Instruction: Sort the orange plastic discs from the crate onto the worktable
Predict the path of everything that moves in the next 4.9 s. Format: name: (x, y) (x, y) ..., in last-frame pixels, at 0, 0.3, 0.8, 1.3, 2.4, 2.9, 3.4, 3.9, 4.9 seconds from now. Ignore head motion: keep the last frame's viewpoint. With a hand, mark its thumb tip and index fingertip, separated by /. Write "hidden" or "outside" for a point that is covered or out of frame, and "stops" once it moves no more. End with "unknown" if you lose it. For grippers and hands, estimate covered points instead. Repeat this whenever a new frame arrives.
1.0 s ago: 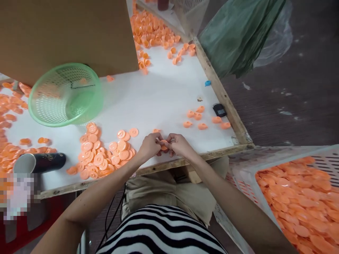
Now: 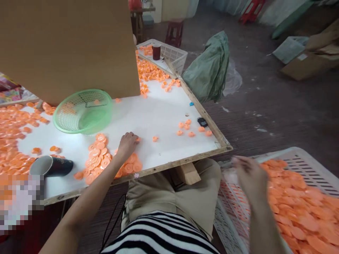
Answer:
orange plastic disc: (138, 140) (154, 140) (155, 136) (156, 140) hidden hidden hidden hidden hidden
small orange plastic cap: hidden hidden hidden hidden hidden hidden hidden (152, 137) (153, 148)
left hand: (137, 142)/(138, 140) (152, 140)/(153, 140) (158, 136)/(155, 137) (158, 137)/(155, 136) (144, 152)/(144, 150) (143, 156)/(144, 156) (143, 156)/(144, 156) (142, 157)/(144, 155) (140, 149)/(144, 147)

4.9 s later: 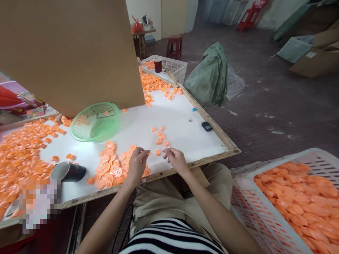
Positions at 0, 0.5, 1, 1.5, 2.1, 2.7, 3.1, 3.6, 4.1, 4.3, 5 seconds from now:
orange plastic disc: (147, 152) (158, 151) (161, 154) (162, 157) hidden hidden hidden hidden hidden hidden hidden
small orange plastic cap: (158, 152) (161, 154) (161, 158) (162, 160) hidden hidden hidden hidden hidden hidden hidden
orange plastic disc: hidden hidden hidden hidden hidden (138, 154) (153, 154) (157, 150) (159, 149) (158, 150) hidden
small orange plastic cap: (159, 142) (159, 142) (159, 142) (159, 142) (159, 142) (158, 149) (157, 154) (157, 154) (157, 154) (157, 153) hidden
left hand: (146, 154)/(150, 152) (160, 151)/(159, 152) (166, 152)/(159, 154) (165, 154)/(158, 154) (135, 151)/(132, 148) (142, 154)/(141, 152) (153, 153)/(152, 152) (162, 149)/(157, 151) (164, 151)/(158, 149) (164, 151)/(157, 149) (151, 157)/(149, 154)
right hand: (165, 149)/(163, 153) (161, 149)/(161, 149) (160, 153)/(161, 153) (160, 155)/(160, 155) (288, 172)/(282, 172) (165, 150)/(160, 147) (158, 152)/(156, 151) (159, 150)/(159, 150) (158, 151)/(160, 153) (158, 151)/(160, 153) (277, 172)/(276, 170)

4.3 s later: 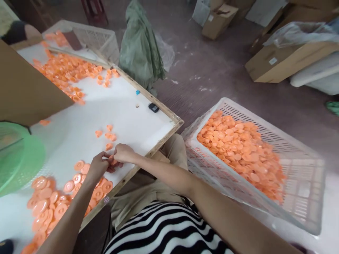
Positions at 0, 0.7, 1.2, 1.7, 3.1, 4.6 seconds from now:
orange plastic disc: hidden hidden hidden (79, 168) (113, 160) hidden
small orange plastic cap: (109, 147) (109, 147) (109, 148) (109, 148) (116, 163) hidden
left hand: (118, 159)/(111, 158) (103, 177)/(101, 172) (79, 186)/(78, 183) (76, 167)/(78, 163) (116, 157)/(111, 160) (117, 169)/(119, 167)
right hand: (111, 161)/(114, 162) (206, 137)/(206, 134) (109, 158)/(104, 153) (115, 155)/(108, 148) (110, 160)/(114, 158) outside

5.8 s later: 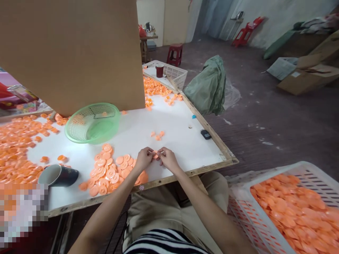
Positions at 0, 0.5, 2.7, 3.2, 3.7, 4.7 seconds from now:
orange plastic disc: hidden hidden hidden hidden (139, 170) (159, 161)
small orange plastic cap: hidden hidden hidden hidden (154, 153) (162, 163)
left hand: (155, 153)/(154, 153) (161, 153)/(155, 153) (159, 122)/(160, 117) (167, 152)/(169, 139) (142, 174)/(144, 167) (155, 160)/(158, 159)

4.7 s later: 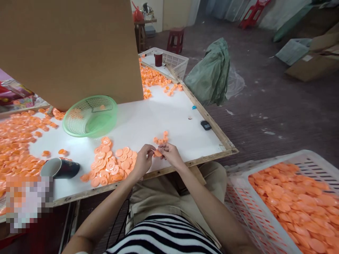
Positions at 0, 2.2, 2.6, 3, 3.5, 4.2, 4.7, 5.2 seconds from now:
orange plastic disc: hidden hidden hidden (150, 158) (161, 152) (162, 151) (162, 151) hidden
small orange plastic cap: hidden (161, 146) (162, 152) (162, 152) (163, 154) (163, 156) (162, 155) hidden
left hand: (153, 152)/(156, 151) (158, 150)/(163, 144) (138, 160)/(139, 154) (150, 157)/(151, 159) (159, 149)/(159, 151) (164, 152)/(161, 151) (161, 152)/(162, 151) (139, 160)/(140, 156)
right hand: (157, 148)/(159, 148) (309, 193)/(330, 199) (216, 157)/(219, 156) (168, 152)/(166, 157) (164, 148)/(164, 148) (162, 152)/(165, 153) (163, 151)/(164, 153) (330, 203)/(303, 182)

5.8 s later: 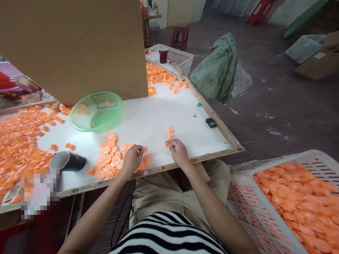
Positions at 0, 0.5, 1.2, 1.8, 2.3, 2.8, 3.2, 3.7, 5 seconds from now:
orange plastic disc: (144, 150) (161, 147) (162, 147) (162, 146) hidden hidden hidden hidden hidden
small orange plastic cap: (166, 143) (162, 151) (163, 153) (161, 152) hidden hidden hidden hidden hidden
orange plastic disc: hidden hidden hidden hidden hidden hidden hidden (147, 156) (167, 141)
small orange plastic cap: (170, 135) (170, 135) (170, 135) (170, 135) (170, 135) (167, 145) stops
left hand: (143, 149)/(145, 151) (161, 146)/(160, 147) (164, 148)/(161, 147) (161, 147)/(161, 148) (171, 143)/(172, 134) (166, 153)/(168, 143) (142, 156)/(141, 150) (145, 157)/(143, 151) (172, 140)/(166, 141)
right hand: (170, 145)/(165, 143) (163, 147)/(163, 148) stops

